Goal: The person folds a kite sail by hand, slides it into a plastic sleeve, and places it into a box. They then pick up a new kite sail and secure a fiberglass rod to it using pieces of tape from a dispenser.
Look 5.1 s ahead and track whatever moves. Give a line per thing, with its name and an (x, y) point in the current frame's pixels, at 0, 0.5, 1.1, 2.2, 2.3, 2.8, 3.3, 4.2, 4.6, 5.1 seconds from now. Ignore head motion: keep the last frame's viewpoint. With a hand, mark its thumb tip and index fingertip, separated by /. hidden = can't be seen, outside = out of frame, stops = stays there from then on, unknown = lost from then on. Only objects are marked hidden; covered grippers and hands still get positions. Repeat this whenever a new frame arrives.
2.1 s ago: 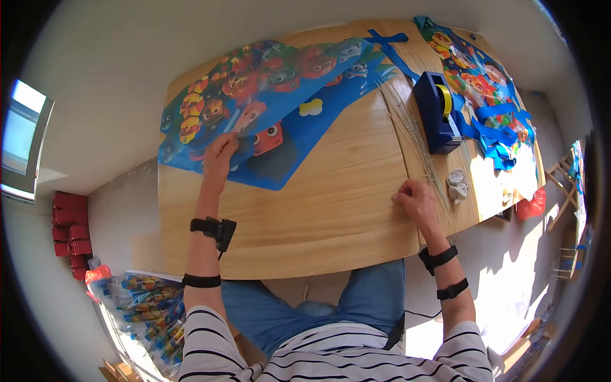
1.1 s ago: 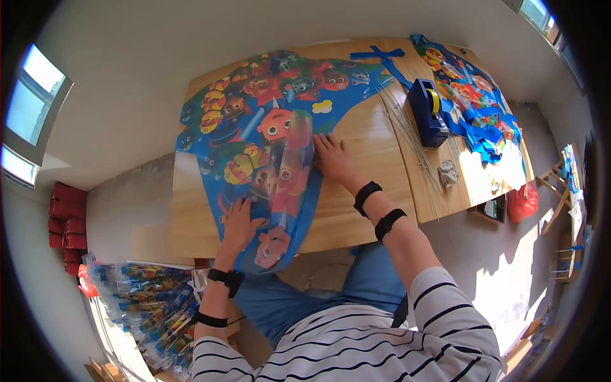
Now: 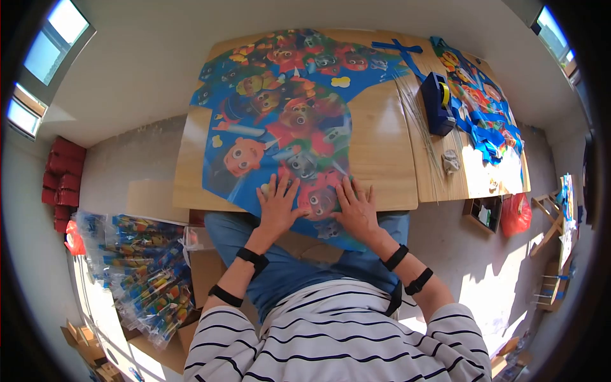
blue cartoon-printed kite sail: (286, 148) (286, 149) (306, 165) (301, 170) (302, 169) (319, 168) stops
left hand: (303, 214)/(297, 180) (279, 234)/(294, 205) (288, 236)/(286, 204) (286, 240)/(280, 207) (277, 236)/(268, 203) (273, 234)/(266, 202) (271, 236)/(266, 202) stops
right hand: (334, 214)/(339, 185) (332, 179)/(340, 154) (348, 209)/(356, 183) (360, 225)/(365, 197) (360, 225)/(365, 196) (359, 223)/(365, 196) (432, 175)/(439, 176) (469, 177)/(471, 175) (473, 179)/(472, 178) (469, 170)/(468, 168)

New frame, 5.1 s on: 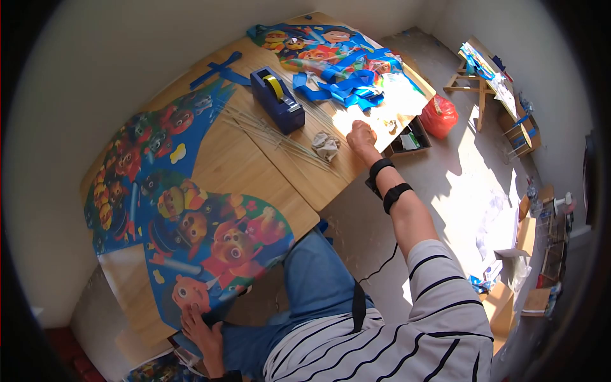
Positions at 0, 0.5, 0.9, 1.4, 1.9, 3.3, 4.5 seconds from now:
thin fiberglass rod: hidden hidden (302, 129) (213, 279) (209, 284) (212, 277) (205, 279)
left hand: (219, 327)/(192, 306) (219, 326)/(193, 307) (219, 326)/(193, 308) (209, 318)/(188, 308) (209, 285)/(206, 285) (195, 291)/(190, 290) (194, 291)/(190, 291)
right hand: (353, 133)/(352, 131) (363, 138)/(359, 134) (347, 143)/(345, 143) (238, 263)/(237, 259) (231, 270)/(228, 264) (257, 231)/(257, 230) (257, 228)/(256, 222)

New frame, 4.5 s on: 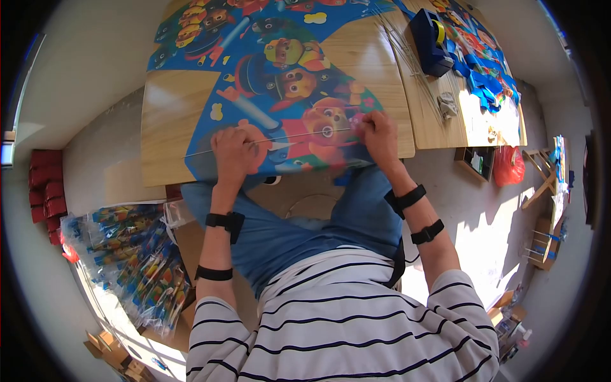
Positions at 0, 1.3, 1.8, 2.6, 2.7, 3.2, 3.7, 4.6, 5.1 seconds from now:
left hand: (252, 145)/(248, 142) (190, 157)/(186, 151) (184, 169)/(181, 161) (183, 173)/(180, 161) (182, 173)/(179, 161) (182, 173)/(181, 161) (183, 174)/(181, 161) (181, 174)/(175, 163) unknown
right hand: (362, 124)/(364, 118) (308, 168)/(308, 130) unknown

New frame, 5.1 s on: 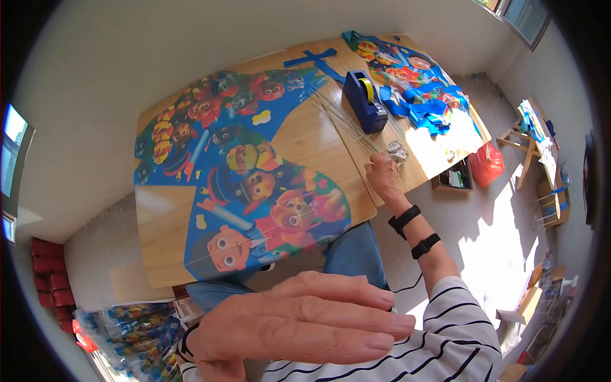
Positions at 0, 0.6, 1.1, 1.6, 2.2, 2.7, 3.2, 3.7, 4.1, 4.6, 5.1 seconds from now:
thin fiberglass rod: hidden hidden hidden (397, 110) (305, 194) (307, 205) (316, 202) (298, 203) (302, 201) (296, 203) (289, 204)
crumpled gray rag: (397, 152) (397, 152) (397, 152) (397, 152) (397, 152) (397, 152) (397, 152) (397, 154) (407, 154) (410, 161) (410, 161)
left hand: outside/(377, 331) outside/(511, 338) (288, 224)/(340, 208) (293, 220)/(310, 212) (301, 198)/(308, 194) (288, 198)/(296, 199) (292, 183)/(297, 185) (281, 189)/(284, 191) (288, 190)/(291, 192) (285, 194)/(289, 197) (278, 196)/(281, 198)
right hand: (367, 166)/(372, 163) (416, 146)/(416, 146) (413, 143)/(412, 143) (412, 132)/(412, 131) (352, 227)/(348, 222) (354, 237)/(349, 231) (355, 232)/(351, 226) (397, 153)/(394, 147) (404, 147)/(405, 154) (373, 157)/(381, 152) (370, 143)/(369, 140)

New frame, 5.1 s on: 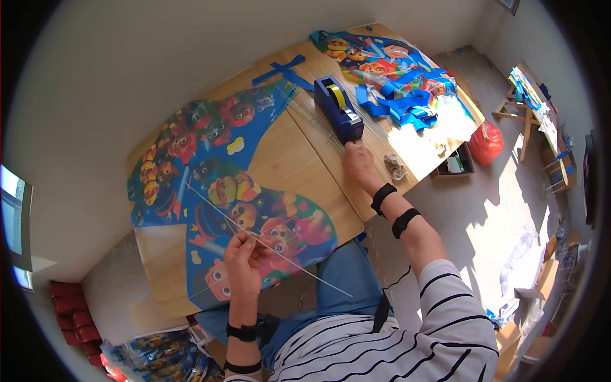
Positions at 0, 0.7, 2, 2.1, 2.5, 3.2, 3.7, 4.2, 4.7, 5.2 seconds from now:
thin fiberglass rod: (262, 243) (261, 247) (290, 212) (272, 214) (263, 220) (267, 252) (268, 262) (267, 267) (274, 270) (277, 264)
yellow tape roll: (336, 96) (336, 96) (291, 126) (300, 158) (310, 171) (312, 217) (306, 243) (303, 258) (304, 244) (300, 237)
left hand: (249, 236)/(253, 237) (248, 240)/(251, 241) (273, 202)/(277, 201) (258, 205)/(262, 205) (261, 207)/(253, 203) (302, 227)/(298, 212) (294, 242)/(293, 230) (287, 249)/(289, 237) (295, 256)/(289, 240) (307, 244)/(293, 235)
right hand: (349, 154)/(348, 150) (354, 110)/(357, 116) (307, 106)/(311, 109) (298, 113)/(302, 116) (291, 123)/(294, 127) (258, 170)/(257, 164) (301, 167)/(297, 158) (413, 183)/(411, 178) (442, 222)/(439, 220) (407, 296)/(407, 292)

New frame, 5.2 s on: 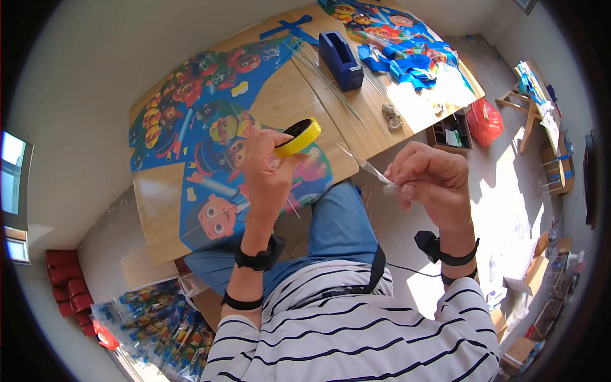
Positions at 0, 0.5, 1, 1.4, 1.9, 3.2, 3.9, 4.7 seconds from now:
thin fiberglass rod: (272, 172) (272, 177) (264, 172) (261, 170) stops
yellow tape roll: (297, 138) (286, 128) (259, 125) (256, 150) (262, 194) (276, 209) (276, 207) (260, 179)
left hand: (303, 155)/(291, 142) (290, 147)/(277, 140) (269, 143)/(254, 135) (258, 160)/(248, 150) (252, 182)/(254, 170) (271, 196)/(277, 187) (273, 196)/(277, 187) (264, 189)/(252, 177)
right hand: (403, 190)/(402, 183) (333, 249)/(318, 230) (349, 255)/(329, 198) (384, 186)/(364, 168) (360, 171)/(357, 148) (305, 199)/(292, 189) (298, 199)/(297, 192) (331, 147)/(315, 155)

